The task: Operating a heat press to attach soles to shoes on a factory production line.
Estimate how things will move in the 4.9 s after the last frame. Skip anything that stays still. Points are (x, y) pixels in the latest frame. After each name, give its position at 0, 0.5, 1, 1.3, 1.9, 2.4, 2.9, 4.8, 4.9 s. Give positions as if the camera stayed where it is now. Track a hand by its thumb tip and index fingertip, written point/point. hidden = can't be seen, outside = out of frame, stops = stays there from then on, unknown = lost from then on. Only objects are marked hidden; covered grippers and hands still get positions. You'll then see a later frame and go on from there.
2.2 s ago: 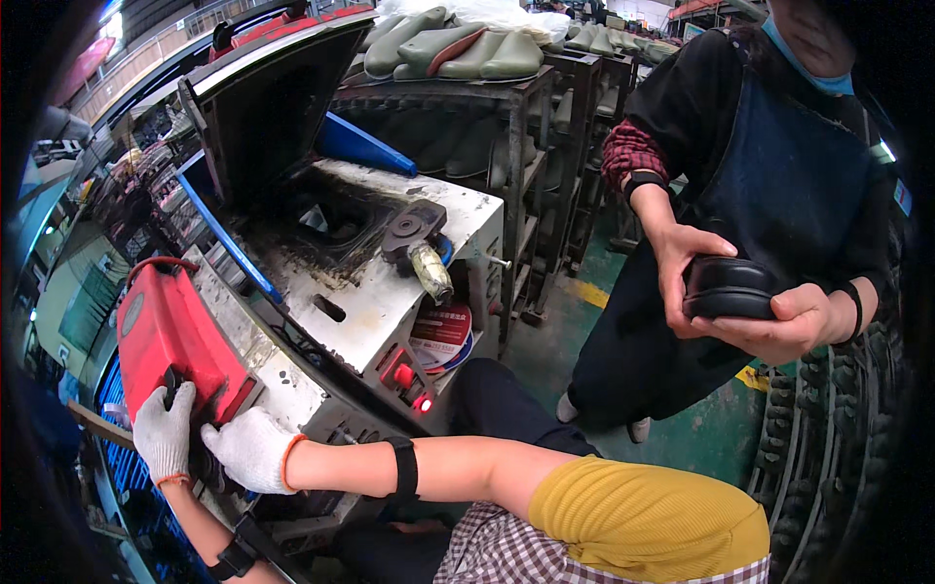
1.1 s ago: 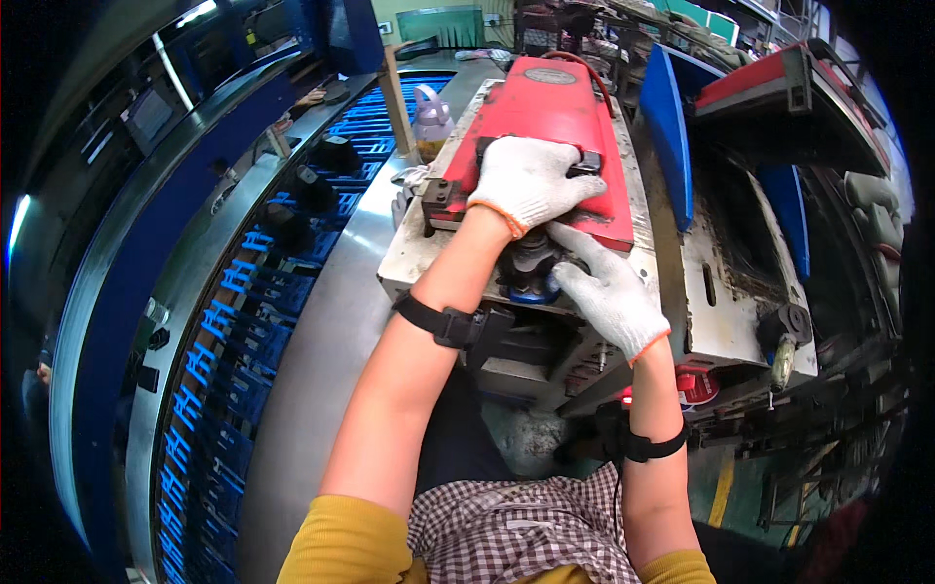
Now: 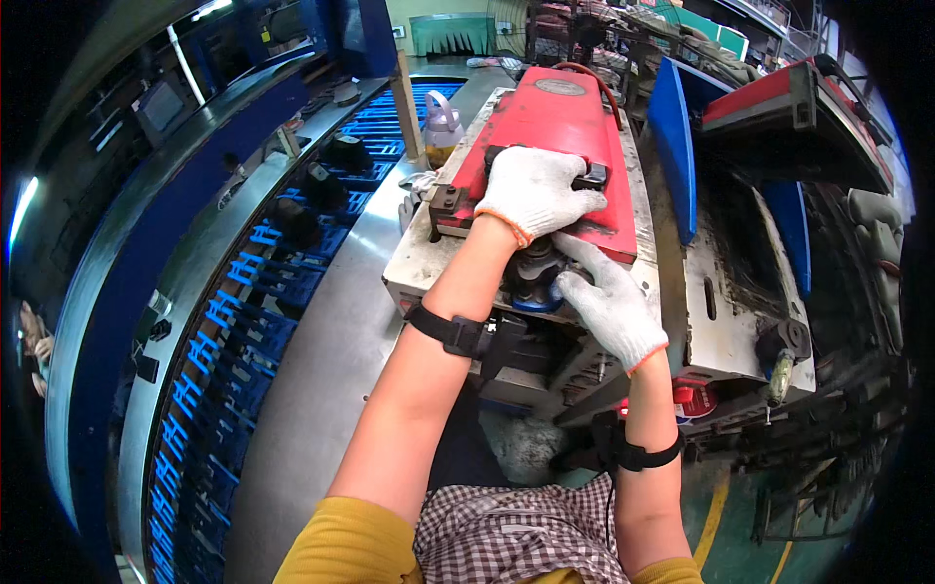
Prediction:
press latch with taped lever: (541, 272) (540, 272) (541, 271) (541, 275) (548, 258) (545, 253) (565, 260) (546, 253) (547, 253)
black leather shoe on last: hidden hidden hidden hidden (214, 387) (216, 391) (258, 308) (272, 243) (272, 243)
left hand: (600, 205)/(571, 188) (599, 204)/(567, 187) (601, 204)/(569, 187) (597, 202)/(570, 187) (311, 296)/(275, 280) (207, 349)/(203, 413) (246, 296)/(245, 295) (343, 326)/(338, 320) (343, 326)/(337, 320)
right hand: (565, 279)/(562, 243) (566, 277)/(565, 239) (567, 278)/(562, 242) (567, 278)/(564, 245) (583, 276)/(570, 241) (586, 274)/(575, 242) (601, 285)/(602, 256) (582, 274)/(569, 246) (582, 273)/(569, 243)

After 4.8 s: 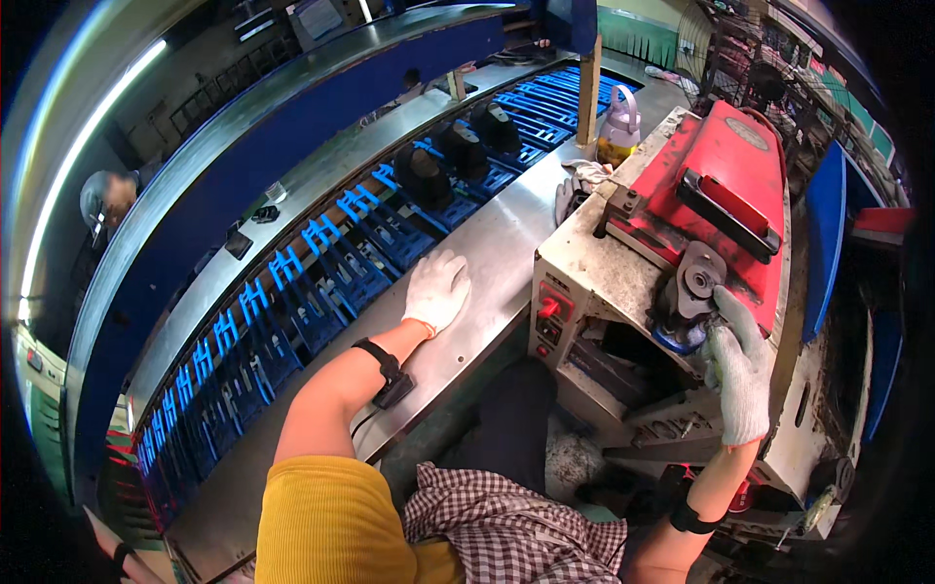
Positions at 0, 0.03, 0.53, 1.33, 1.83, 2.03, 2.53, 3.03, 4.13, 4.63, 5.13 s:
black leather shoe on last: hidden hidden (288, 286) (273, 290) (312, 276) (303, 293) (538, 295) (664, 448) (668, 517) (667, 505) (816, 466)
left hand: (464, 279)/(461, 271) (464, 279)/(461, 271) (466, 277)/(462, 271) (303, 282)/(298, 266) (303, 263)/(318, 263) (281, 289)/(306, 285) (475, 398)/(499, 333) (695, 436)/(715, 331) (742, 456)/(734, 469) (737, 443)/(741, 443) (871, 301)/(864, 281)
right hand: (719, 330)/(716, 296) (720, 328)/(718, 294) (722, 325)/(721, 292) (741, 333)/(743, 305) (734, 342)/(737, 310) (723, 334)/(723, 299) (634, 449)/(679, 351) (648, 501)/(636, 441) (632, 488)/(608, 470) (645, 479)/(624, 468) (815, 543)/(814, 477)

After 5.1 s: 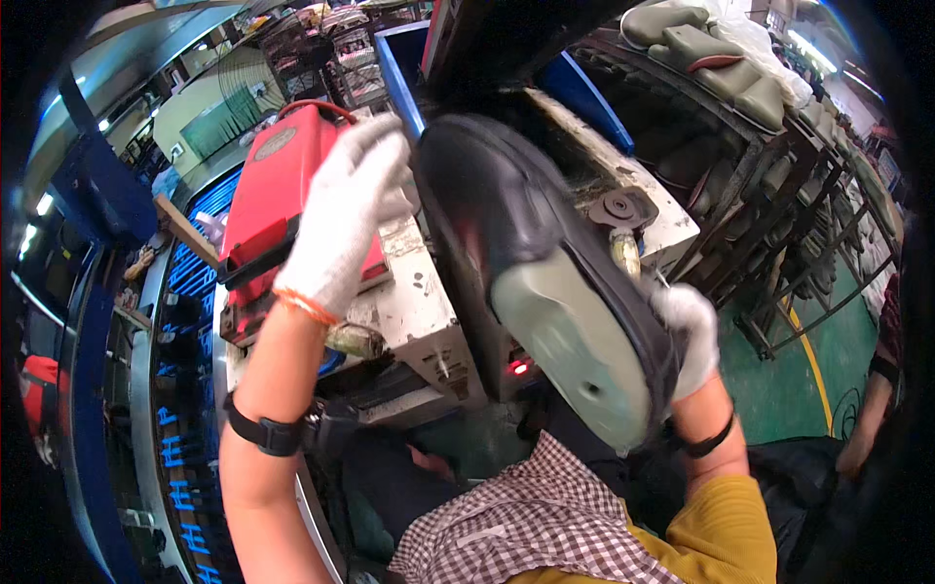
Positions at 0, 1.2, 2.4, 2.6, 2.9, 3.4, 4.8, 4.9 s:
red press lid with black handle: (278, 197) (278, 197) (278, 197) (294, 199) (296, 200) (281, 199) (212, 169) (212, 169)
red press lid with black handle: (511, 36) (555, 35) (527, 124) stops
press latch with taped lever: (343, 339) (343, 339) (343, 339) (343, 339) (293, 338) (271, 351) (285, 338) (285, 338)
black leather shoe on last: (541, 270) (533, 123) hidden hidden hidden hidden hidden hidden
left hand: (386, 136)/(390, 123) outside (496, 207)/(492, 174) (303, 240)/(291, 233) (310, 249)/(295, 247) (258, 177)/(251, 170) (405, 413)/(362, 349) (440, 431)/(388, 362)
right hand: (644, 301)/(572, 263) (597, 172)/(586, 142) (628, 239)/(624, 215) (433, 301)/(417, 268) (315, 353)/(299, 338) (303, 374)/(279, 355) (553, 392)/(498, 383) (547, 396)/(498, 391)

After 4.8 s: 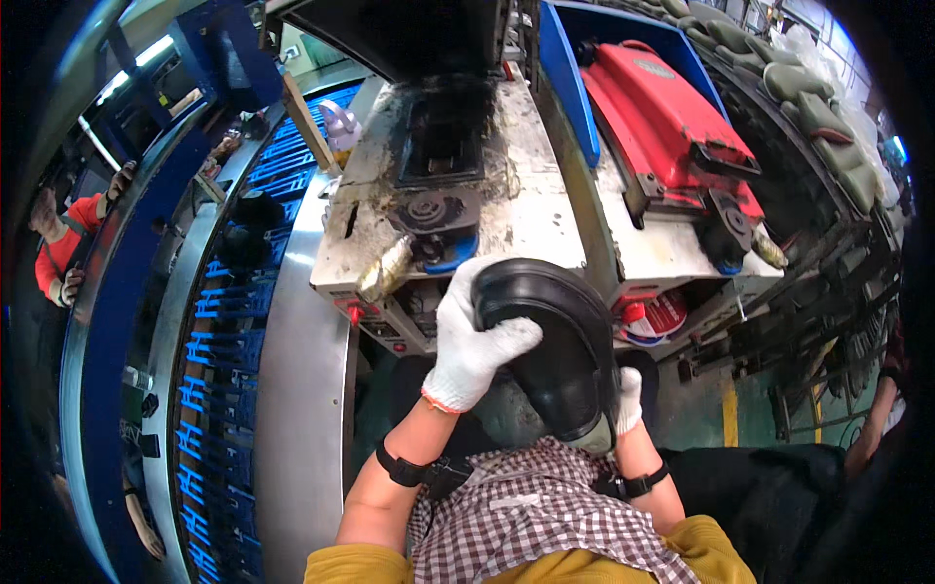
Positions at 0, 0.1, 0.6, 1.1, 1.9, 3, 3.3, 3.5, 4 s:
black leather shoe on last: (555, 350) (560, 360) (559, 376) (553, 368) (526, 359) (507, 376) (512, 386) (523, 389) (530, 380)
left hand: (539, 327)/(507, 258) (562, 355)/(530, 278) (565, 380)/(533, 297) (487, 300)/(525, 264) (479, 331)/(458, 262) (349, 272)/(389, 244) (354, 270)/(398, 240) (368, 269)/(414, 241) (390, 264)/(433, 243)
right hand: (629, 371)/(580, 349) (620, 375)/(575, 357) (578, 372)/(542, 355) (548, 376)/(531, 343) (617, 361)/(573, 356) (651, 346)/(563, 354) (625, 368)/(566, 362) (617, 380)/(570, 369) (633, 373)/(581, 364)

